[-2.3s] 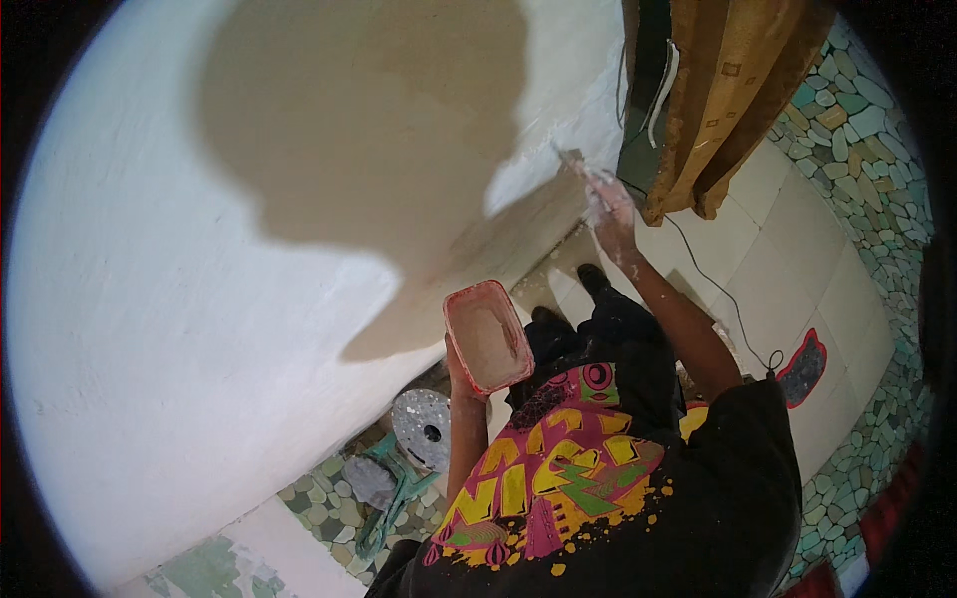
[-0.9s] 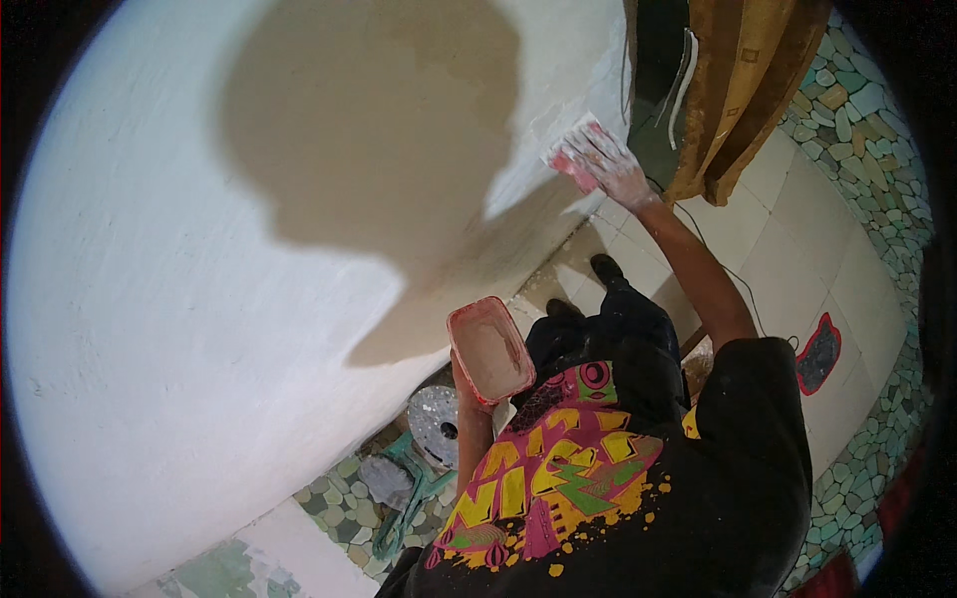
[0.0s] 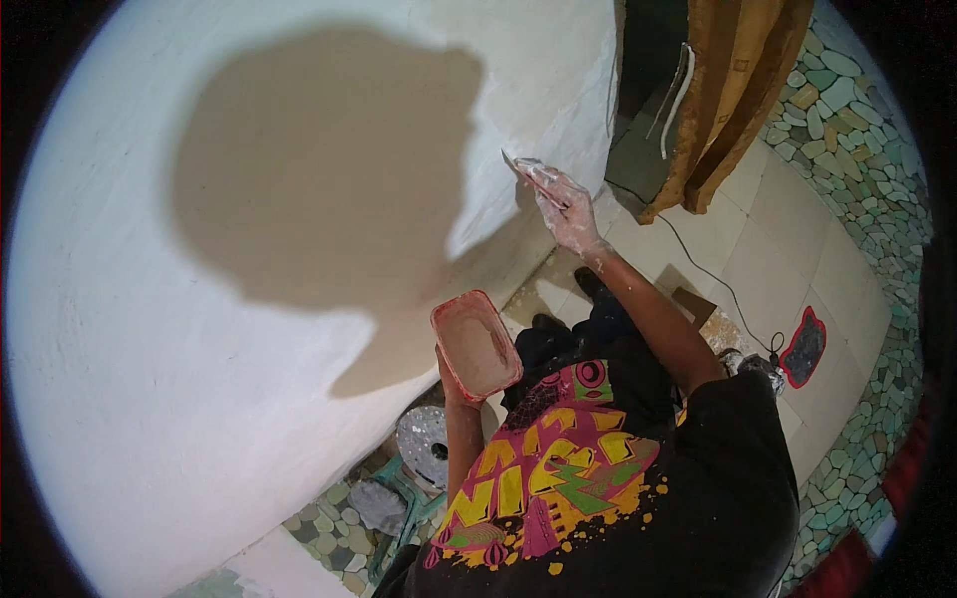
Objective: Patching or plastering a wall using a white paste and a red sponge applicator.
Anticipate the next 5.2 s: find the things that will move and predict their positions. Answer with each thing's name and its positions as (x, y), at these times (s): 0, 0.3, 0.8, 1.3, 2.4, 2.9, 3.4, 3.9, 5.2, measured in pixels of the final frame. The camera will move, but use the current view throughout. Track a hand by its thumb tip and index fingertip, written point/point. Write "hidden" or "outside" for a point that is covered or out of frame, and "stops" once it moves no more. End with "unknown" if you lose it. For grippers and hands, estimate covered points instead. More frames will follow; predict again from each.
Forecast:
red plastic tub of paste: (476, 345) (491, 343) (528, 349) (515, 336) (487, 297) (539, 198) (500, 266) (484, 286) hidden
red plaster applicator: (535, 181) (612, 126) (677, 95) (608, 120) (585, 64) (583, 40) (578, 86) (600, 23) (545, 21)
left hand: (439, 335)/(465, 315) (452, 336)/(478, 312) (474, 339)/(515, 305) (461, 327)/(492, 295) (426, 279)/(462, 254) (482, 179)/(518, 174) (435, 240)/(479, 228) (422, 266)/(460, 246) unknown
right hand: (544, 192)/(529, 167) (616, 142)/(607, 116) (693, 119)/(675, 81) (618, 127)/(608, 103) (579, 78)/(577, 44) (583, 56)/(572, 34) (592, 101)/(574, 73) (587, 27)/(581, 14) (543, 34)/(535, 14)

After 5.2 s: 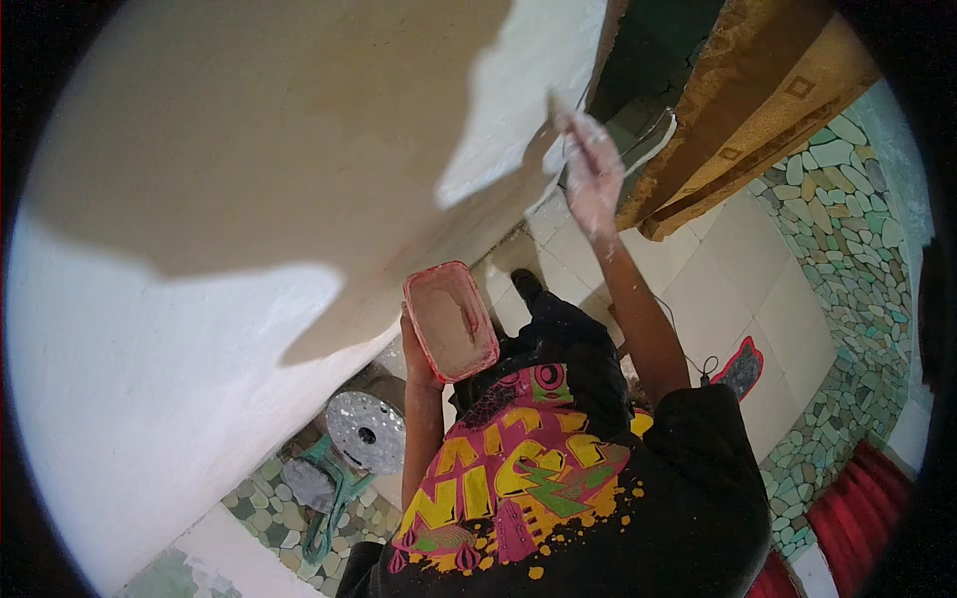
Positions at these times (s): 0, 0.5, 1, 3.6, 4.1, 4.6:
red plastic tub of paste: hidden (480, 322) (508, 322) hidden hidden hidden
red plaster applicator: (573, 132) (565, 174) (685, 106) (698, 128) (665, 145) (670, 138)
right hand: (564, 146)/(565, 118) (569, 189)/(558, 163) (678, 119)/(689, 90) (694, 147)/(699, 117) (668, 158)/(667, 133) (663, 154)/(663, 124)

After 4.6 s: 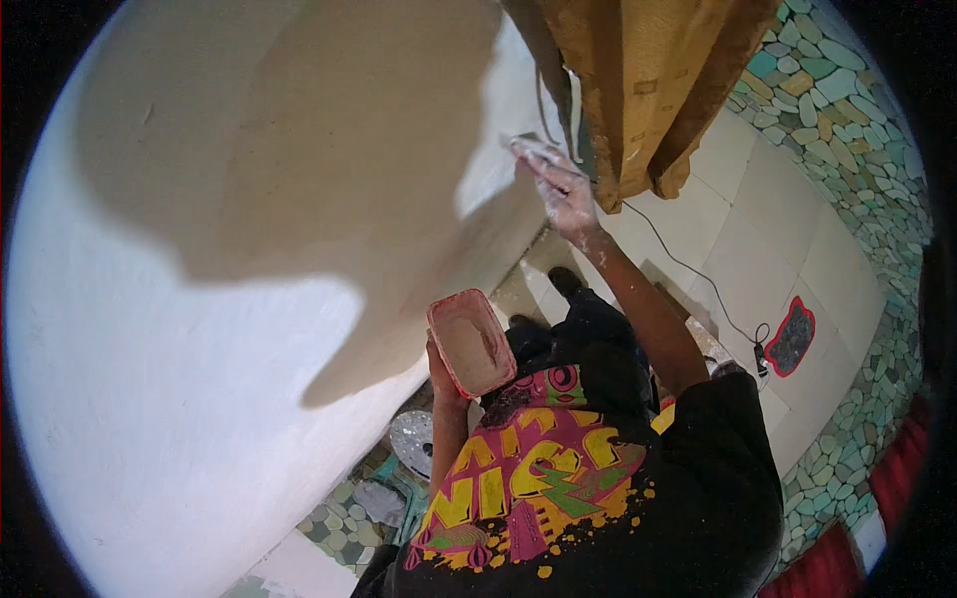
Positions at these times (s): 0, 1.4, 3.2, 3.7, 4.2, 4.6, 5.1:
red plastic tub of paste: hidden (430, 409) hidden hidden hidden (410, 425) (381, 444)
red plaster applicator: (538, 158) (495, 240) (492, 268) (454, 286) (459, 307) (461, 269) (468, 332)
right hand: (539, 177)/(522, 149) (499, 246)/(478, 236) (508, 271)/(487, 259) (456, 292)/(450, 270) (470, 311)/(452, 302) (471, 270)/(445, 269) (468, 341)/(466, 325)

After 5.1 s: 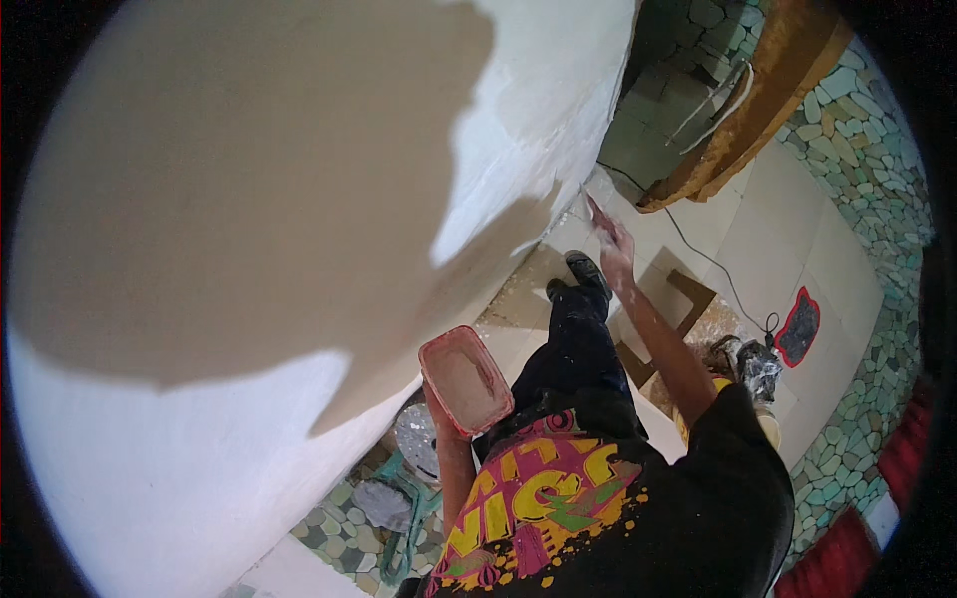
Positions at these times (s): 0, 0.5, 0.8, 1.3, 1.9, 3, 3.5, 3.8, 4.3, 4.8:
red plastic tub of paste: (465, 381) (440, 379) (439, 393) (463, 381) (461, 329) (494, 342) (447, 397) (464, 386) (520, 362) (587, 297)
red plaster applicator: (600, 217) (482, 369) (534, 338) (572, 176) (562, 115) (557, 210) (594, 174) (588, 209) (635, 131) (708, 78)
left hand: (427, 366)/(452, 344) (386, 365)/(418, 342) (383, 380)/(414, 355) (408, 379)/(437, 349) (403, 331)/(434, 299) (438, 341)/(467, 309) (399, 397)/(424, 365) (411, 381)/(442, 353) (466, 346)/(502, 313) (532, 278)/(568, 247)
right hand: (599, 228)/(597, 209) (491, 378)/(488, 354) (538, 349)/(540, 329) (580, 162)/(578, 158) (586, 111)/(586, 95) (562, 231)/(540, 201) (587, 196)/(584, 161) (590, 226)/(578, 194) (636, 150)/(646, 121) (711, 100)/(704, 72)

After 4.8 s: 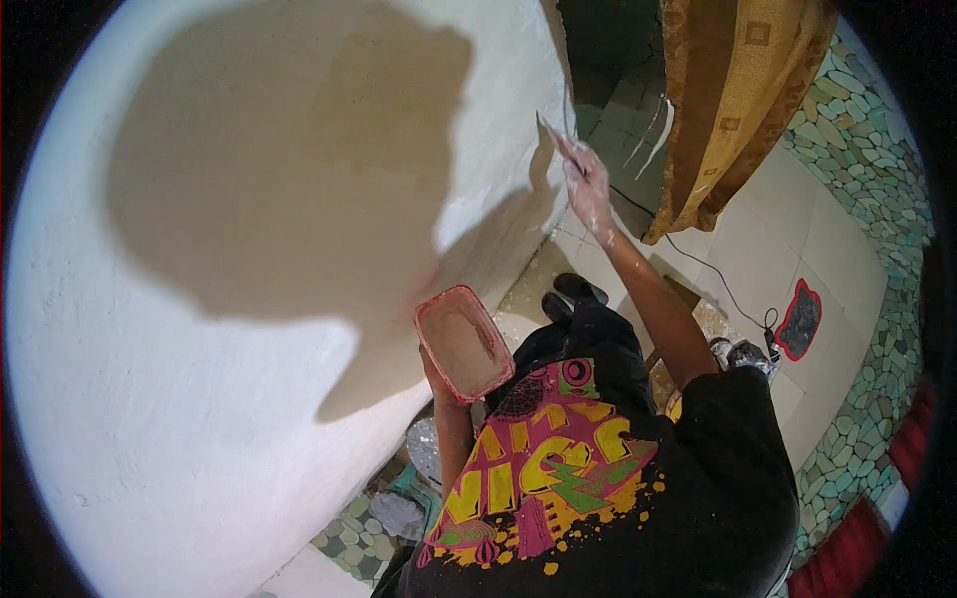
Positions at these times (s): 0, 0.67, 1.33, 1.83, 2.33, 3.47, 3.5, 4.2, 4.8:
red plastic tub of paste: (464, 342) (501, 318) hidden hidden (518, 320) (521, 316) (522, 322) (503, 386) (397, 526)
red plaster applicator: (562, 145) (582, 127) (583, 124) (608, 123) (572, 175) (626, 95) (621, 104) (620, 282) (390, 565)
left hand: (422, 334)/(450, 309) (461, 311)/(485, 290) unknown
right hand: (566, 165)/(558, 140) (586, 144)/(576, 118) (592, 144)/(585, 120) (617, 136)/(607, 114) (578, 182)/(564, 164) (622, 114)/(619, 98) (618, 116)/(614, 100) (627, 297)/(616, 279) (398, 574)/(390, 557)

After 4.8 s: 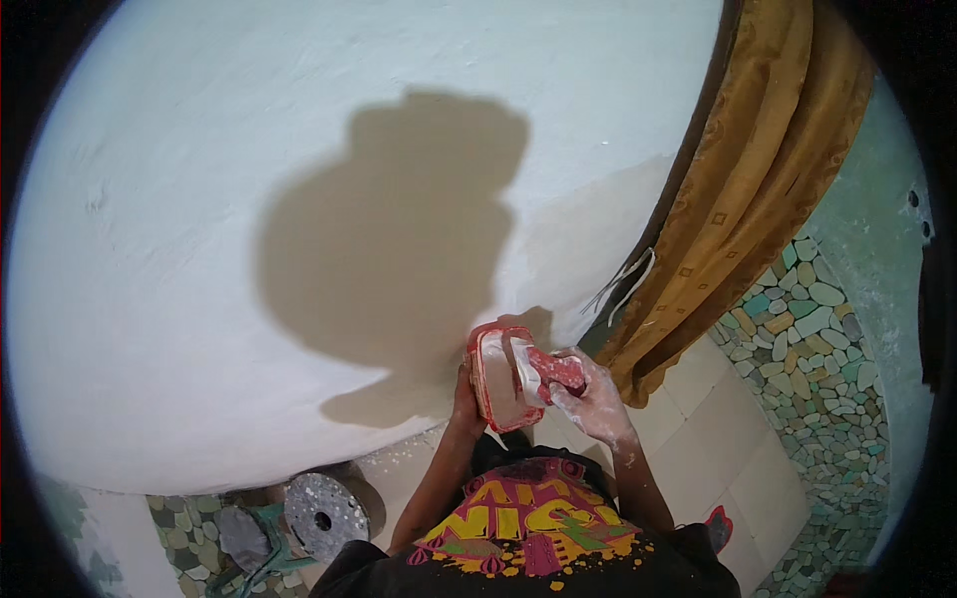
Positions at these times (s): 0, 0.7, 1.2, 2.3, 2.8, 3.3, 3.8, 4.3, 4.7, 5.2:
red plastic tub of paste: (505, 377) (370, 413) (391, 404) (415, 410) (414, 413) (422, 427) (412, 456) (406, 465) (400, 456) (401, 454)
red plaster applicator: (544, 372) (365, 416) (392, 406) (407, 413) (446, 418) (505, 373) (466, 342) (486, 401) (468, 370) (405, 396)
left hand: (464, 353)/(498, 342) (342, 400)/(363, 393) (366, 391)/(386, 382) (385, 394)/(410, 386) (394, 408)/(418, 397) (400, 422)/(426, 415) (389, 445)/(416, 438) (382, 451)/(410, 444) (374, 443)/(402, 434) (374, 439)/(403, 432)
right hand: (553, 385)/(553, 358) (368, 430)/(369, 413) (395, 418)/(395, 402) (408, 421)/(405, 406) (455, 426)/(450, 406) (491, 383)/(506, 367) (461, 358)/(463, 347) (482, 421)/(487, 396) (475, 397)/(465, 359) (420, 421)/(400, 392)

